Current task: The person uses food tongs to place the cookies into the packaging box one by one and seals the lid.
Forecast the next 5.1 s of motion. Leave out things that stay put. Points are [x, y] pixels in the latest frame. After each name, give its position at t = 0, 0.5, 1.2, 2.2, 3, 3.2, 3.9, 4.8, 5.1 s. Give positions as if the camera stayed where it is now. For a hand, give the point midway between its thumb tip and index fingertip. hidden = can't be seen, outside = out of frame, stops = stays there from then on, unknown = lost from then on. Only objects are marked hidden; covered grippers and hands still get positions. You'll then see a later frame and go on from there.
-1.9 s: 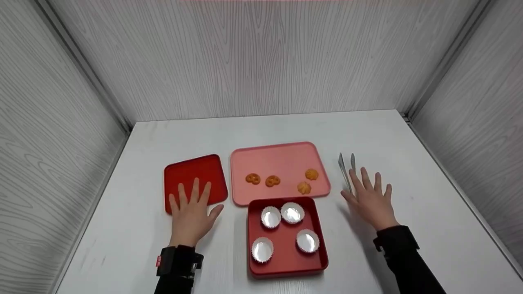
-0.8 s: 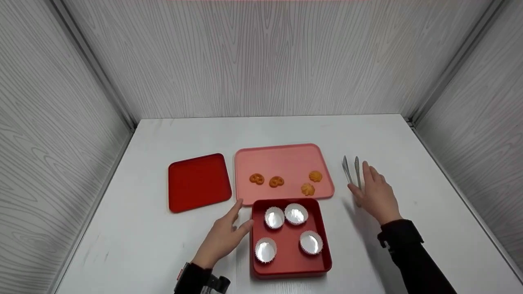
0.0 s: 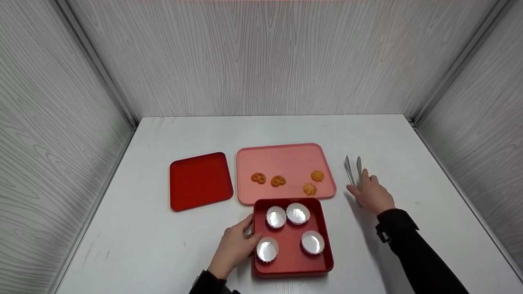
metal food tongs: [355, 176] [355, 176] [357, 170] [335, 178] stops
right hand: [353, 174] [351, 175] [358, 171] [332, 178] stops

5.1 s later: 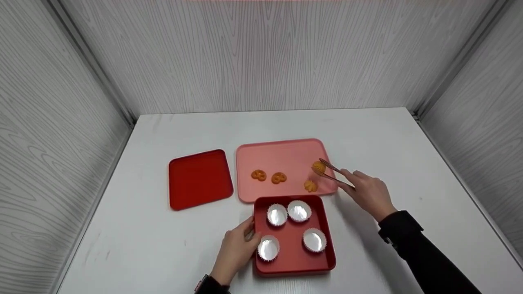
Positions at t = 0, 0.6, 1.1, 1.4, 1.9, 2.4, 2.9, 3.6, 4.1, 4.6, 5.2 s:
metal food tongs: [336, 174] [330, 195] [323, 210] [322, 212] [321, 212] [320, 212] [320, 213] [320, 213] [320, 213] [325, 202] [335, 188]
round swirl cookie: [319, 167] [308, 187] [300, 204] [300, 208] [299, 209] [299, 209] [298, 210] [299, 211] [300, 214] stops
right hand: [336, 176] [332, 195] [324, 210] [323, 212] [321, 213] [320, 212] [320, 213] [320, 212] [320, 212] [326, 202] [336, 189]

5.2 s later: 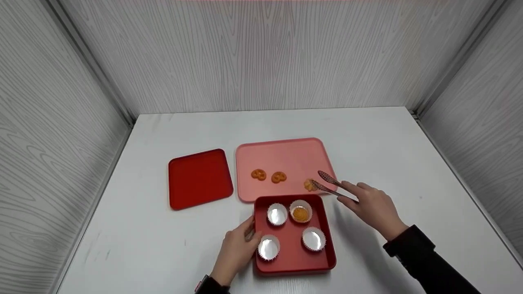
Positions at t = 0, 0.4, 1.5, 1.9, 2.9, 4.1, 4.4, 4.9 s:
right hand: [336, 188] [330, 189] [326, 186] [328, 185] [328, 181] [328, 183] [330, 183] [326, 188]

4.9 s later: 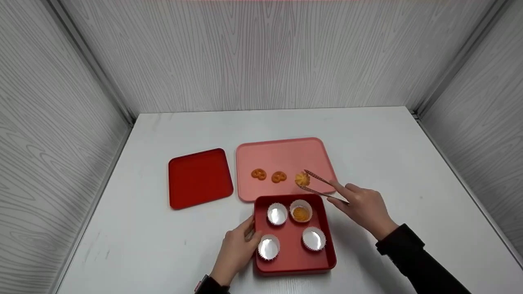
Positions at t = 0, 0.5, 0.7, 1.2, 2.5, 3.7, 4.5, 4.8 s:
metal food tongs: [325, 188] [309, 206] [305, 210] [301, 214] stops
flower-shaped cookie: [302, 179] [284, 200] [280, 206] [277, 211] [276, 214] [275, 223] stops
silver foil baking cup: [277, 214] [277, 214] [277, 214] [277, 214] [277, 218] [276, 226] [276, 222] [276, 221]
right hand: [326, 188] [309, 205] [306, 210] [300, 212] stops

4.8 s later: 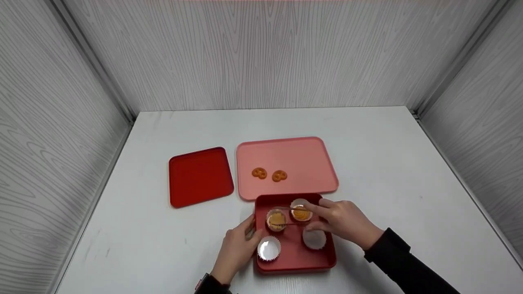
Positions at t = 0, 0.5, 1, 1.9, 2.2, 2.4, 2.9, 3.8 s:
metal food tongs: [301, 216] [308, 200] [312, 182] [303, 176] [300, 174] [298, 173] [294, 172] [303, 173]
right hand: [300, 214] [310, 201] [312, 182] [302, 175] [300, 173] [297, 171] [294, 174] [303, 175]

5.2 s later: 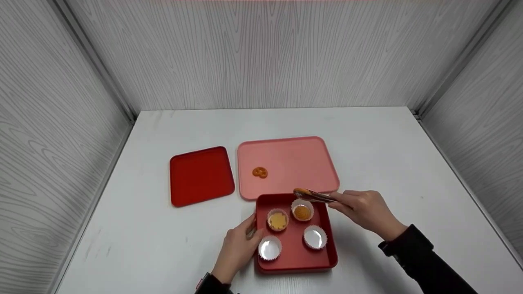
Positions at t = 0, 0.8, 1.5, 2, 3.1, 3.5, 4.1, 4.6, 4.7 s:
metal food tongs: [322, 198] [335, 226] [331, 235] [324, 236] [326, 227] [325, 223] [323, 203] [320, 189] [317, 187]
pretzel-shaped cookie: [302, 192] [315, 223] [314, 234] [309, 235] [306, 240] stops
right hand: [325, 199] [341, 228] [339, 236] [329, 236] [333, 230] [331, 224] [326, 203] [323, 192] [320, 190]

